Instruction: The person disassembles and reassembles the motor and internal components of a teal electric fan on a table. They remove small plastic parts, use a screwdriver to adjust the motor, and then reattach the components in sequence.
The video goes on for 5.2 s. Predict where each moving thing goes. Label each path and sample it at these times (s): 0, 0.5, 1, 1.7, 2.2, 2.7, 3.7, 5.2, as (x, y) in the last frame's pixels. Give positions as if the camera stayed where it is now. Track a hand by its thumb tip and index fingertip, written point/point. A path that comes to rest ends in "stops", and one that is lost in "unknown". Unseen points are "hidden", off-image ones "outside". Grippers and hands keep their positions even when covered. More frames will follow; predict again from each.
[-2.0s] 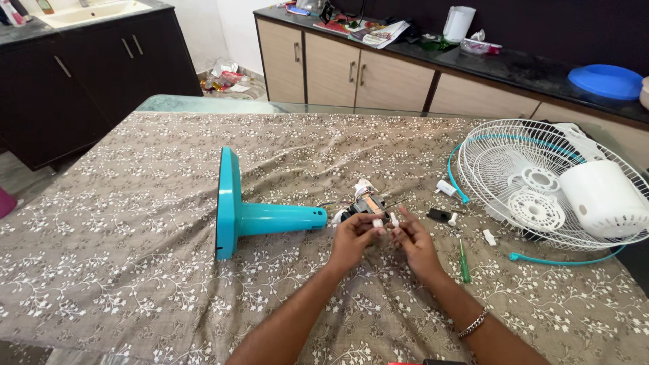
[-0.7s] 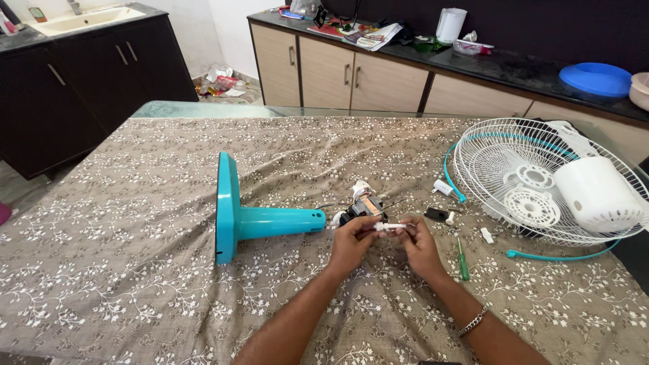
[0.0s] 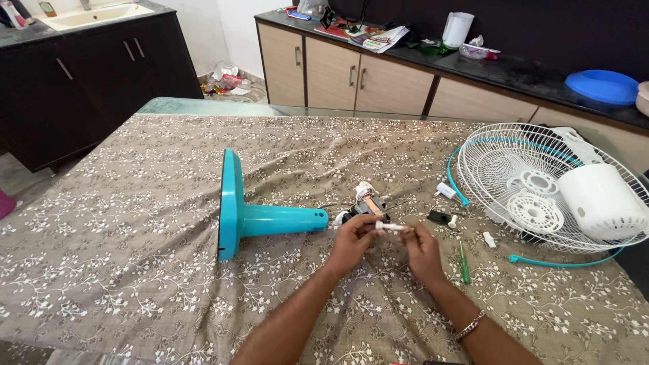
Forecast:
small white plastic gear: (379, 225) (377, 227) (369, 217) (379, 223) (380, 226) (367, 218) (349, 193) (370, 208)
white plastic shaft: (394, 227) (395, 229) (394, 223) (391, 228) (391, 230) (425, 221) (366, 197) (376, 215)
left hand: (377, 233)/(381, 219) (381, 236)/(379, 220) (369, 222)/(371, 209) (378, 228)/(379, 213) (381, 233)/(383, 219) (367, 221)/(369, 210) (345, 196)/(349, 186) (343, 205)/(341, 195)
right hand: (407, 231)/(400, 234) (408, 231)/(401, 236) (402, 232)/(398, 223) (398, 236)/(396, 229) (398, 235)/(391, 234) (428, 221)/(418, 218) (377, 201)/(376, 194) (375, 219)/(379, 215)

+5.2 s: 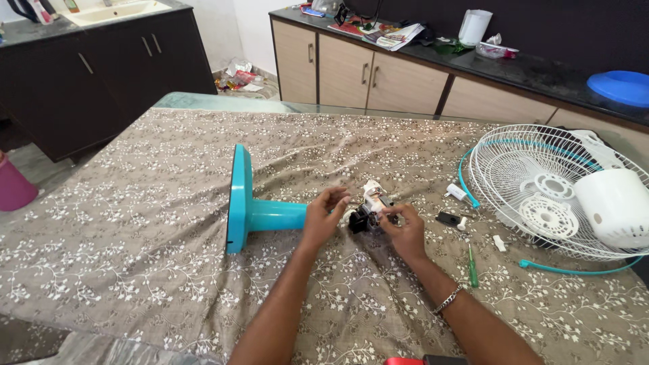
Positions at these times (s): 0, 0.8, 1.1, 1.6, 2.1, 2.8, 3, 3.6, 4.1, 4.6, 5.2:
small white plastic gear: (376, 206) (365, 226) (365, 227) (361, 227) (359, 223) (360, 222) (363, 220) hidden hidden hidden (355, 222)
white plastic shaft: (382, 213) hidden hidden hidden hidden hidden hidden (378, 226) stops
left hand: (349, 202)/(348, 192) (354, 229)/(352, 210) (355, 231)/(351, 211) (357, 234)/(357, 213) (357, 227)/(360, 210) (376, 233)/(362, 207) (380, 228)/(364, 207) (357, 228)/(360, 212) stops
right hand: (381, 216)/(385, 213) (370, 242)/(373, 236) (369, 240)/(373, 235) (366, 240)/(376, 227) (370, 236)/(388, 196) (374, 233)/(388, 200) (377, 227)/(389, 196) (380, 239)/(384, 229) (381, 231)/(383, 226) (380, 225)/(382, 224) (384, 232)/(381, 222)

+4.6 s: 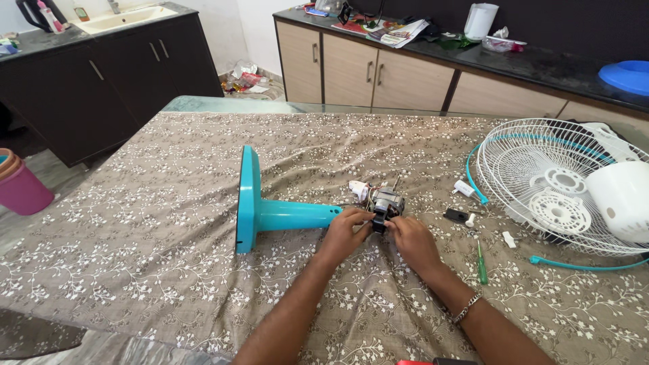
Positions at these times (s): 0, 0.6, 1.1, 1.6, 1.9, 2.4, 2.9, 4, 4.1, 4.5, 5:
small white plastic gear: hidden (365, 221) (371, 226) (370, 225) (369, 227) (372, 225) (370, 228) (390, 231) stops
fan motor assembly: (385, 205) (384, 207) (386, 207) (384, 205) (384, 207) (386, 206) (385, 208) (393, 212) stops
left hand: (370, 226)/(373, 216) (369, 228)/(369, 213) (376, 236)/(376, 212) (371, 237)/(372, 211) (373, 239)/(374, 217) (373, 236)/(371, 214) (375, 241)/(372, 215) (397, 239)/(391, 202) (403, 244)/(398, 202) stops
right hand: (389, 224)/(392, 223) (394, 231)/(390, 221) (394, 220)/(394, 236) (393, 223)/(396, 222) (397, 228)/(396, 221) (399, 225)/(396, 219) (393, 229)/(396, 221) (460, 204)/(463, 207) (474, 219)/(475, 214) (482, 232)/(483, 225) (478, 236)/(479, 231)

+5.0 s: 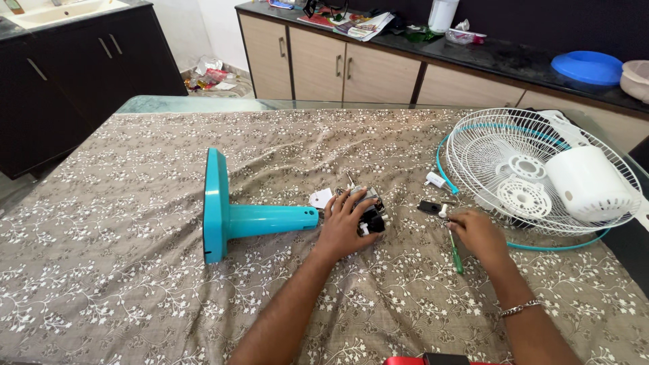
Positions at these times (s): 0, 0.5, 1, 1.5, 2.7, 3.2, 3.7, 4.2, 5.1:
left hand: (377, 237)/(373, 199) (372, 228)/(355, 190) (360, 219)/(351, 201) (359, 220)/(351, 202) (356, 212)/(349, 201) (354, 213)/(347, 203) (365, 221)/(362, 211) stops
right hand: (449, 227)/(450, 221) (453, 225)/(449, 221) (457, 224)/(463, 217) (458, 226)/(464, 218) (453, 222)/(449, 220) (458, 211)/(458, 212) (380, 218)/(379, 211) (368, 219)/(372, 215) (373, 218)/(378, 210)

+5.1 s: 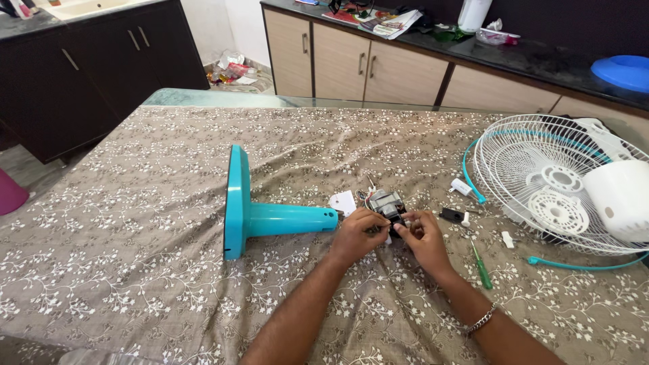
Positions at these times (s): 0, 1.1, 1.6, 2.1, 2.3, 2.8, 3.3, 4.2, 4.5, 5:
green-handled screwdriver: (481, 269) (481, 269) (481, 269) (481, 269) (481, 269) (481, 269) (481, 269) (480, 270) (492, 274) (452, 222)
left hand: (388, 232)/(387, 224) (380, 227)/(380, 210) (386, 231)/(386, 212) (384, 229)/(385, 205) (385, 228)/(385, 206) (385, 232)/(384, 207) (388, 224)/(398, 211) (381, 237)/(392, 201) (396, 261)/(397, 205) (397, 248)/(399, 205)
right hand: (398, 227)/(403, 218) (395, 233)/(401, 227) (397, 233)/(401, 227) (397, 232)/(400, 228) (397, 232)/(401, 228) (394, 236)/(399, 233) (396, 235)/(398, 228) (458, 267)/(477, 265) (479, 272)/(495, 272) (452, 222)/(446, 221)

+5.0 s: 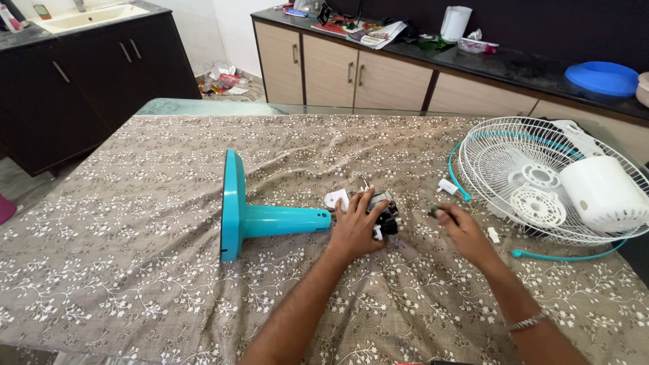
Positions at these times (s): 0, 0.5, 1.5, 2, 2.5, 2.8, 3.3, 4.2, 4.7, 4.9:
small white plastic gear: (377, 232) (372, 217) (367, 219) (378, 221) (380, 223) (382, 224) (380, 224) (377, 223) stops
green-handled screwdriver: (434, 212) (420, 203) (412, 209) (415, 208) (409, 212) (406, 213) (400, 214) (384, 212) stops
left hand: (385, 241)/(386, 201) (382, 229)/(370, 192) (361, 222)/(374, 189) (381, 235)/(379, 189) (382, 238)/(380, 190) (383, 238)/(382, 191) (383, 234)/(380, 194) (381, 233)/(373, 202) stops
right hand: (436, 215)/(431, 215) (416, 203)/(412, 203) (403, 207)/(398, 214) (408, 209)/(413, 202) (395, 209)/(406, 204) (393, 211)/(404, 209) (386, 213)/(399, 207) (378, 214)/(387, 204) (393, 219)/(384, 211) (379, 224)/(377, 219)

